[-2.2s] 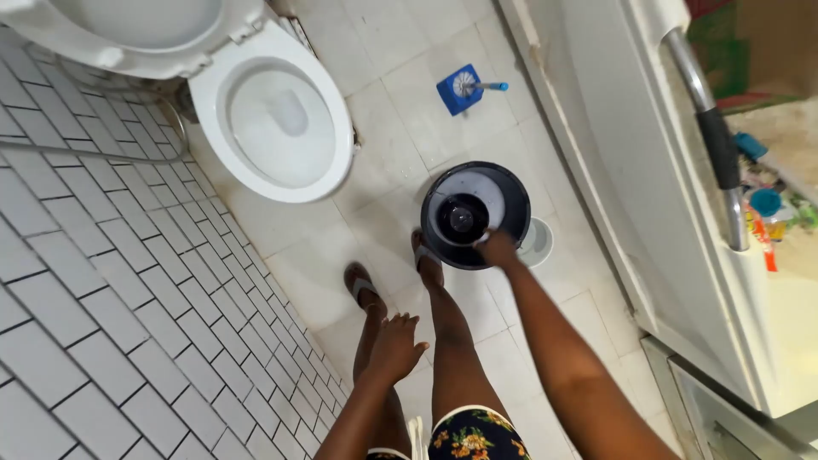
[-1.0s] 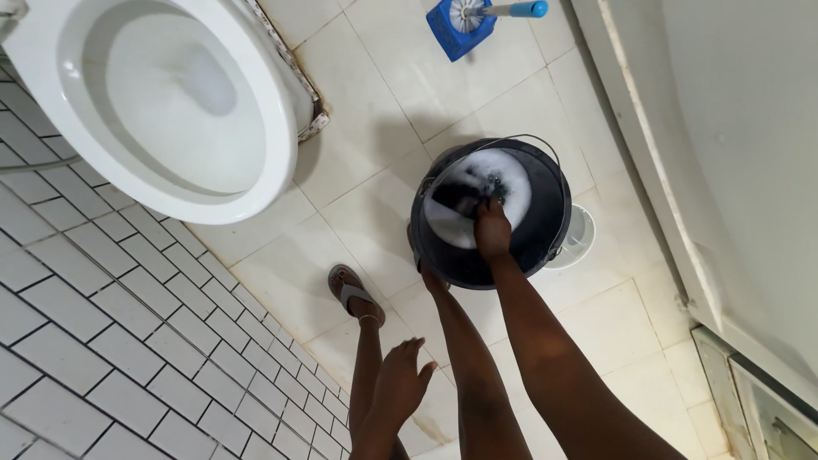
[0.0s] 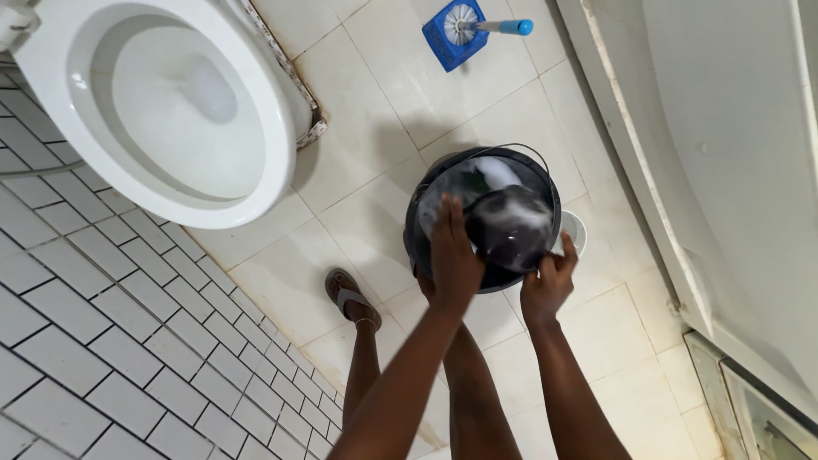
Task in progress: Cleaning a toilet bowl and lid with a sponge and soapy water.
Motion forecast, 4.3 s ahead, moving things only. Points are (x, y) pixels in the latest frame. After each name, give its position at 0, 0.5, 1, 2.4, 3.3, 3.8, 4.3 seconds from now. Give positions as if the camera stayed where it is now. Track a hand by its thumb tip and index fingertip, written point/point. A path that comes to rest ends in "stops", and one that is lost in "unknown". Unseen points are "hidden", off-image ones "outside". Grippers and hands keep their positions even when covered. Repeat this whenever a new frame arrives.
small black plastic bowl: (509, 229) (470, 203) (474, 177) (460, 226) (379, 453) outside outside
neon green net sponge: hidden hidden hidden (570, 340) hidden hidden outside
left hand: (471, 240)/(455, 198) (436, 223)/(424, 191) (448, 190)/(447, 160) (437, 260)/(434, 235) (343, 448)/(374, 406) outside outside
right hand: (539, 263)/(539, 267) (472, 206)/(482, 185) (447, 215)/(454, 197) (602, 362)/(576, 334) outside outside outside

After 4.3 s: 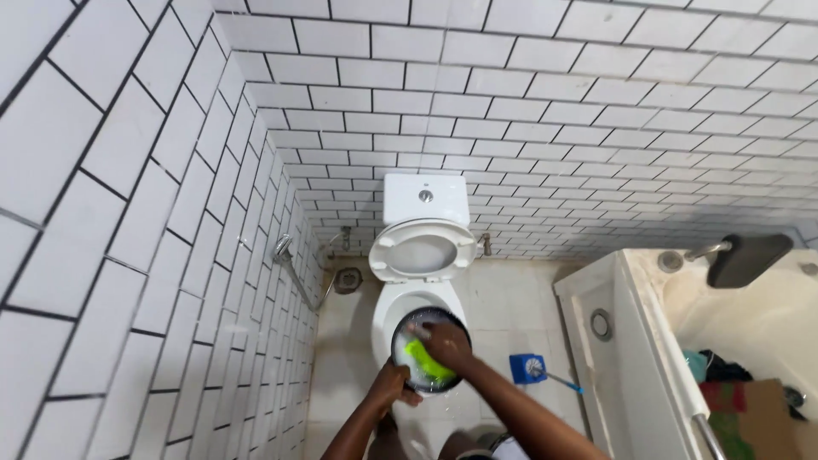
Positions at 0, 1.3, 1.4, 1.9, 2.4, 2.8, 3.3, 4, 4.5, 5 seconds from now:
small black plastic bowl: (429, 350) (390, 326) (397, 328) (424, 306) (419, 306) (428, 286) stops
neon green net sponge: (426, 356) (391, 327) (399, 328) (424, 307) (413, 309) (459, 216) (435, 178) (466, 165) (463, 165) (468, 169)
white toilet lid with seat: (422, 250) (433, 317) (429, 296) stops
left hand: (407, 373)/(412, 363) (390, 358)/(399, 357) (393, 356)/(402, 359) (417, 324)/(418, 325) (409, 324)/(406, 325) (394, 269)/(391, 278) (402, 166)/(396, 169) (408, 164)/(403, 162) (409, 162)/(404, 159) (421, 163)/(407, 161)
right hand: (413, 337)/(421, 334) (457, 390)/(457, 386) (448, 386)/(448, 378) (464, 304)/(463, 302) (418, 312)/(410, 302) (473, 207)/(464, 206) (436, 190)/(429, 180) (464, 167)/(461, 165) (458, 167)/(453, 165) (472, 175)/(473, 171)

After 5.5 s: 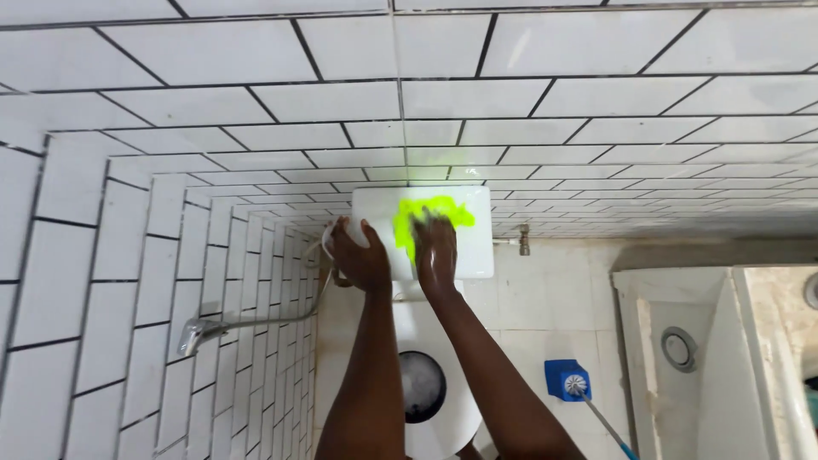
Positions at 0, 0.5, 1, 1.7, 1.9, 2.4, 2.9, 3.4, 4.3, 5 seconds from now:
neon green net sponge: (431, 218) (455, 208) (473, 208) (484, 258) (483, 251) (362, 242) (366, 214) (425, 250) (479, 249) (458, 244)
left hand: (362, 223)/(345, 220) (361, 219)/(349, 218) (365, 219)/(351, 219) (360, 225)/(345, 223) (358, 231)/(344, 229) (344, 249)/(330, 244) (307, 319)/(295, 313) (301, 281)/(295, 275) (421, 210)/(406, 199) (422, 213)/(413, 204)
right hand: (422, 234)/(414, 219) (434, 231)/(444, 205) (471, 215)/(492, 205) (492, 263)/(492, 253) (490, 247)/(499, 223) (362, 251)/(365, 220) (382, 225)/(376, 198) (415, 264)/(420, 249) (481, 244)/(479, 231) (463, 238)/(469, 233)

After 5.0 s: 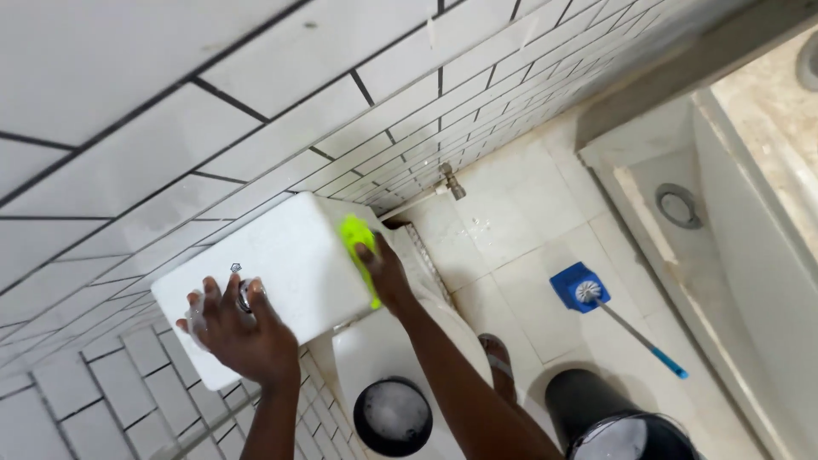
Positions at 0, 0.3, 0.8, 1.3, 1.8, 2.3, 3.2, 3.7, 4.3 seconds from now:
neon green net sponge: (360, 253) (370, 239) (338, 224) (356, 250) (352, 239) (357, 244) (370, 246) (379, 279) outside
left hand: (254, 287)/(241, 281) (242, 284)/(202, 281) (247, 291)/(221, 287) (244, 297)/(210, 289) (241, 288)/(211, 281) (239, 287)/(211, 280) (223, 285)/(212, 277) (189, 318)/(185, 307) outside
right hand: (358, 246)/(368, 229) (377, 237)/(371, 219) (377, 241)/(369, 221) (376, 264)/(366, 231) (364, 246)/(349, 230) (371, 252)/(362, 224) (370, 273)/(371, 249) (393, 259)/(392, 244) outside

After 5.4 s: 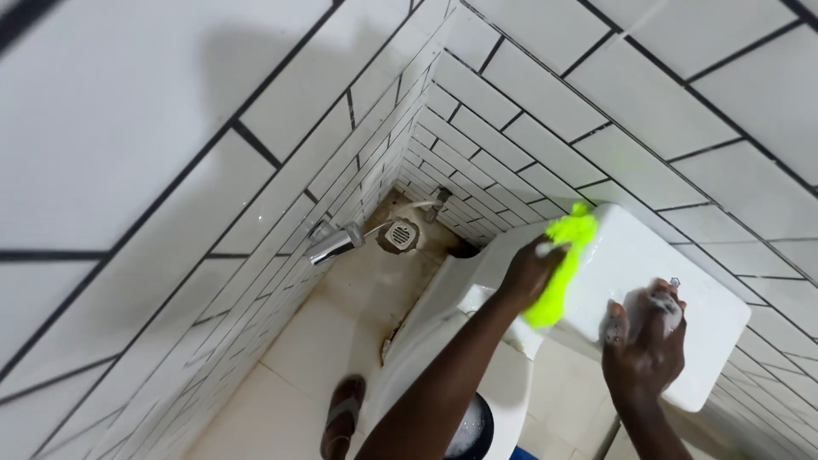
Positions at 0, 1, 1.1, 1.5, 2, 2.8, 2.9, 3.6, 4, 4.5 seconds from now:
neon green net sponge: (562, 262) (493, 275) (505, 285) (513, 275) (561, 319) (538, 273) (527, 253) (540, 292) (616, 326) (571, 314)
left hand: (563, 250)/(562, 236) (486, 256)/(494, 261) (501, 261)/(502, 264) (498, 266)/(494, 260) (546, 317)/(549, 323) (712, 245)/(723, 231) (711, 249)/(719, 231) (714, 270)/(725, 235) (728, 272)/(740, 241) (726, 272)/(741, 245)
right hand: (617, 302)/(654, 296) (645, 304)/(689, 289) (645, 306)/(681, 292) (650, 295)/(686, 278) (570, 334)/(583, 321) (536, 288)/(536, 282) (533, 269)/(532, 265) (536, 292)/(540, 288) (614, 323)/(631, 320) (572, 313)/(583, 311)

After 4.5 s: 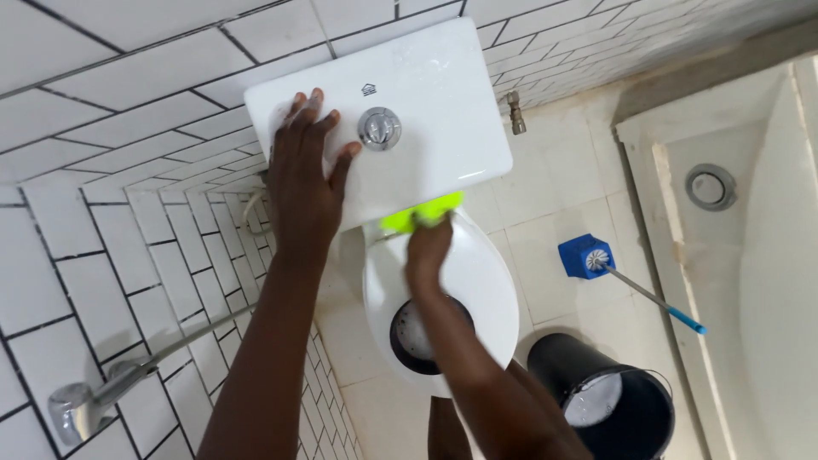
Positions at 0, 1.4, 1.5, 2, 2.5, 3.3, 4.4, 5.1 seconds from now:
small black plastic bowl: (429, 335) (423, 325) (435, 322) (432, 348) (386, 378) (388, 387) (359, 393) (359, 387)
neon green net sponge: (422, 212) (428, 298) (414, 325) (462, 280) (400, 256) (436, 284) (422, 303) (478, 314)
left hand: (358, 148)/(333, 120) (390, 333)/(367, 331) (420, 350)/(393, 341) (422, 388)/(411, 375) (394, 418)/(381, 409) (399, 418)/(387, 412) (384, 422)/(369, 416) (380, 421)/(360, 412)
right hand: (420, 213)/(429, 196) (449, 311)/(439, 291) (428, 340)/(416, 314) (470, 288)/(468, 268) (403, 273)/(391, 260) (437, 297)/(427, 284) (437, 323)/(415, 307) (470, 328)/(471, 313)

